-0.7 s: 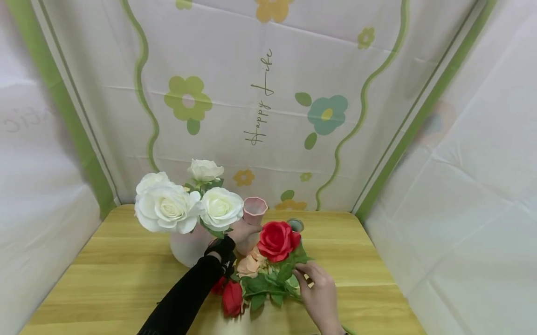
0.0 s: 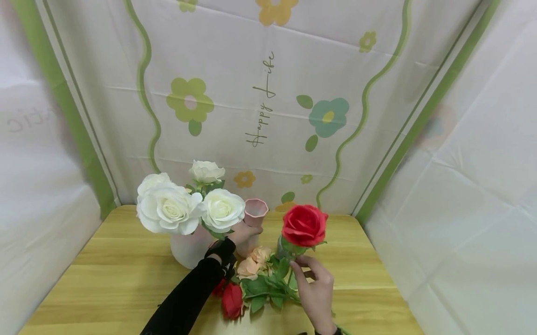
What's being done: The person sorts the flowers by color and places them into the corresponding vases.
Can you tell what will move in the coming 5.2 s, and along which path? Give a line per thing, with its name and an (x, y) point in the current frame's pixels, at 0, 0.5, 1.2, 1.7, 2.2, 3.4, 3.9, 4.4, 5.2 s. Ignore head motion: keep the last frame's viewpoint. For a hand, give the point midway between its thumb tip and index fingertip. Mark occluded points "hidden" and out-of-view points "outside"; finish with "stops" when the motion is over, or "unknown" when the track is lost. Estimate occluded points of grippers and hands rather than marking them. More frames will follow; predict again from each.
red rose: (304, 227) (350, 224) (370, 210) (374, 215) (351, 204) (279, 194) (281, 198) stops
right hand: (293, 265) (302, 255) (310, 228) (312, 223) (297, 210) (259, 210) (264, 226) (273, 264) (272, 300)

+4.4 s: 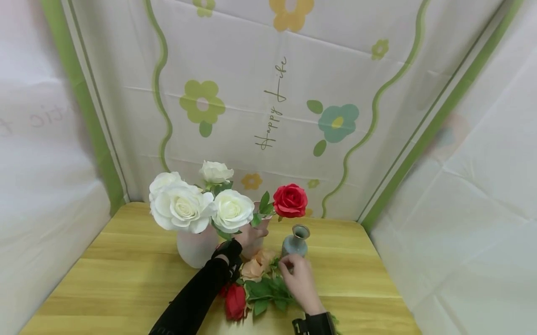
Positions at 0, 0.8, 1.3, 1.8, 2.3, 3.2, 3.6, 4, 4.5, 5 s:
red rose: (236, 301) (236, 301) (236, 301) (242, 305) (253, 286) (267, 272) (284, 260) (305, 251) (338, 247) (386, 249)
right hand: (277, 266) (275, 302) (278, 305) (285, 298) (295, 284) (305, 276) (307, 274) (314, 269) (324, 259) (341, 253)

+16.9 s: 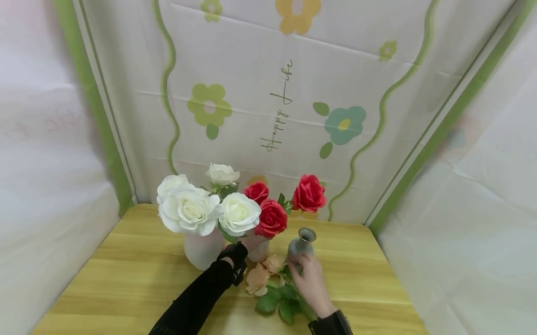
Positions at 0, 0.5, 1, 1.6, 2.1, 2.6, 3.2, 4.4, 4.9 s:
peach rose: (274, 263) (274, 263) (274, 263) hidden hidden hidden hidden (260, 298) (276, 293)
peach rose: (258, 279) (258, 279) (258, 279) (261, 287) (264, 294) (263, 299) (259, 304) (249, 315) (249, 315)
small blue-gray vase: (301, 247) (301, 247) (301, 247) (301, 247) (305, 250) (306, 250) (307, 250) (298, 257) (298, 258)
right hand: (289, 268) (304, 300) (311, 309) (308, 315) (315, 314) (315, 314) (314, 310) (317, 306) (333, 291)

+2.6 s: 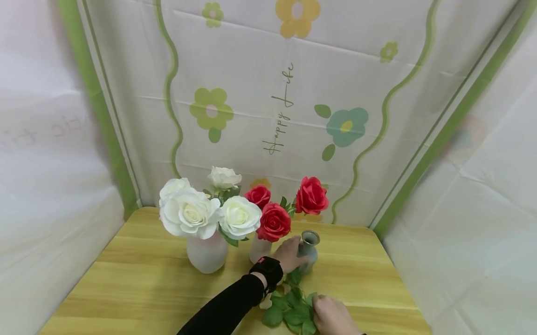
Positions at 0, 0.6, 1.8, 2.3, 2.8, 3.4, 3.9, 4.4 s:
peach rose: hidden hidden (263, 301) (278, 296) (303, 281) (425, 273) (484, 259) (498, 259)
peach rose: (265, 302) (262, 307) (252, 318) stops
small blue-gray vase: (306, 253) (307, 253) (299, 260) stops
left hand: (307, 251) (311, 254) (301, 260) stops
right hand: (318, 318) (317, 314) (320, 309) (336, 295) (349, 272) (360, 259) (389, 250) (399, 250)

